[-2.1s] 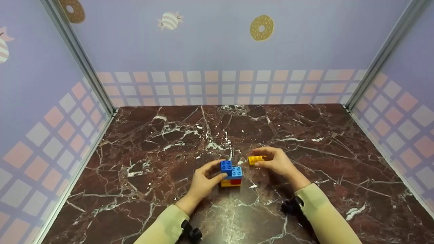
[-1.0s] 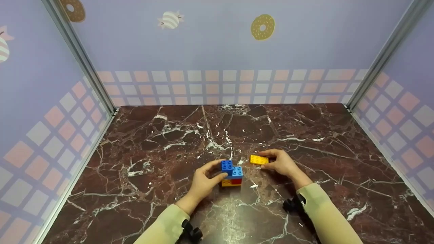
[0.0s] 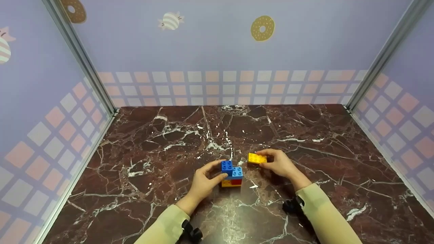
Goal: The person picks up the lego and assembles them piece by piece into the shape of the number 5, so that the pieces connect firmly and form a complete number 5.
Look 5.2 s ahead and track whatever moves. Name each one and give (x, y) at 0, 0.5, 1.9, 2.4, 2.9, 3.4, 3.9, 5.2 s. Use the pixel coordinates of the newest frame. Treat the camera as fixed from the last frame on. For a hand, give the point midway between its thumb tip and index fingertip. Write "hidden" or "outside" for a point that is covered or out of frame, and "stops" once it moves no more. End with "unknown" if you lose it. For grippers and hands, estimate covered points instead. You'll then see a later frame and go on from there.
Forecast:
flat yellow lego plate: (257, 159) (251, 157) (237, 160) (233, 163) stops
right hand: (255, 156) (251, 154) (238, 157) (234, 159) stops

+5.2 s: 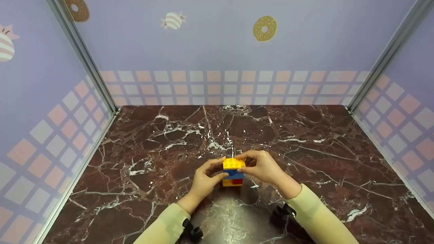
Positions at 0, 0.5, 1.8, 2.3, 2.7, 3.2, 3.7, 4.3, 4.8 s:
flat yellow lego plate: (234, 163) (234, 163) (234, 163) (232, 161) (231, 158) (231, 154) (231, 151) stops
blue, red and yellow lego stack: (233, 177) (234, 177) (234, 177) (232, 175) (231, 174) (231, 172) (231, 169) stops

